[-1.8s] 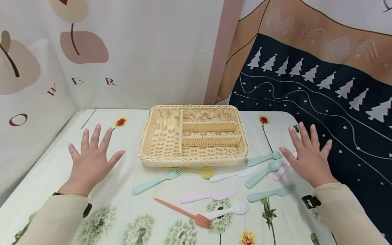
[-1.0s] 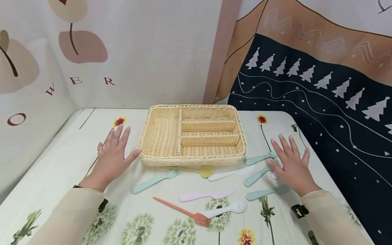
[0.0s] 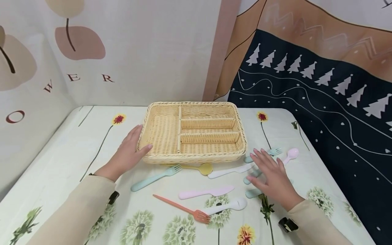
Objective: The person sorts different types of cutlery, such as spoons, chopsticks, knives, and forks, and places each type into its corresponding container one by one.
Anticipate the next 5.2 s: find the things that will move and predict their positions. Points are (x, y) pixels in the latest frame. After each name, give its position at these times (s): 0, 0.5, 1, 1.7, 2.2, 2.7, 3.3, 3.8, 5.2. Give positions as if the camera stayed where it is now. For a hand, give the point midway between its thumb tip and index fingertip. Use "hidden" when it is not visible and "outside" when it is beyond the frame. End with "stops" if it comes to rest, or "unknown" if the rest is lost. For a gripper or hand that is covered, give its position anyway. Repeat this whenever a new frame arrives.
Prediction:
orange plastic fork: (182, 208) (182, 208) (182, 208) (182, 208) (182, 208) (182, 208) (182, 208) (182, 203) (202, 144)
right hand: (244, 166) (223, 174) (207, 181) (187, 193) (179, 205) (177, 209) (177, 209) (179, 205) (200, 146)

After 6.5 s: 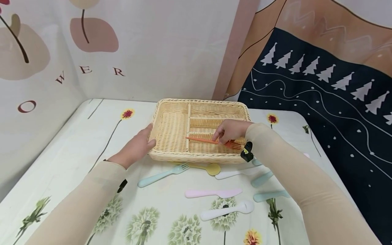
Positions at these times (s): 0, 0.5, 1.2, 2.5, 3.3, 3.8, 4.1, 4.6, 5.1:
orange plastic fork: (214, 142) (216, 145) (217, 152) (222, 154) stops
right hand: (211, 143) (214, 146) (214, 153) (226, 124) (228, 135) (210, 147) (204, 154) (200, 164) (193, 172)

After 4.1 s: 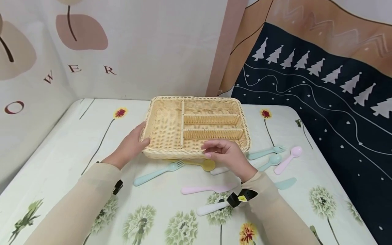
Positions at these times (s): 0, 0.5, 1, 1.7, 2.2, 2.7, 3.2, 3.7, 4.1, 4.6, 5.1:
large teal plastic fork: (159, 172) (159, 172) (159, 172) (159, 172) (159, 172) (159, 172) (158, 174) (159, 175) (160, 176) (169, 177) (179, 167)
right hand: (199, 151) (195, 161) (188, 169) (170, 172) (158, 173) (153, 173) (154, 174) (156, 173) (157, 174) (167, 175) (177, 167)

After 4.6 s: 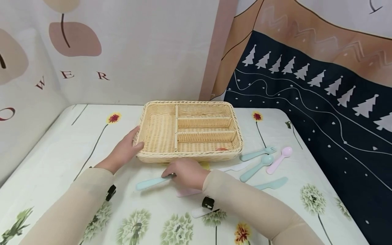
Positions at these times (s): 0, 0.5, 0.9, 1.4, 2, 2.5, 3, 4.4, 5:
large teal plastic fork: (164, 180) (174, 169) (185, 155) (196, 141) (207, 138) (210, 143) (213, 149) stops
right hand: (161, 178) (172, 169) (182, 156) (193, 143) (202, 139) (205, 144) (208, 149) (211, 128) (233, 128)

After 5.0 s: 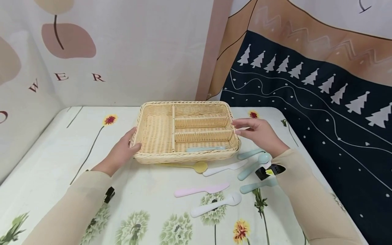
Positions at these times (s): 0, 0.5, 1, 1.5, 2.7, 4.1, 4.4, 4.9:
white plastic spoon: (216, 204) (216, 204) (216, 204) (216, 204) (216, 204) (216, 205) (216, 205) (218, 195)
right hand: (229, 127) (234, 142) (228, 164) (220, 183) (211, 206) (211, 208) (211, 207) (212, 198)

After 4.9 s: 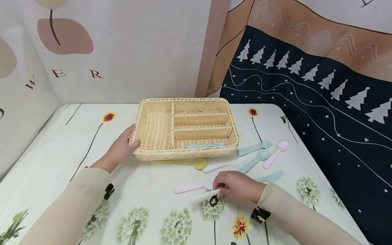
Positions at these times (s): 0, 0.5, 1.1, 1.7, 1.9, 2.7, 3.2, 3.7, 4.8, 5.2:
white plastic spoon: (217, 192) (219, 175) (221, 143) (219, 121) (218, 115) (210, 104) (208, 103) (209, 106) (207, 111) (208, 112)
right hand: (212, 195) (213, 176) (215, 144) (213, 123) (212, 116) (204, 105) (202, 105) (203, 107) (203, 113) (206, 113)

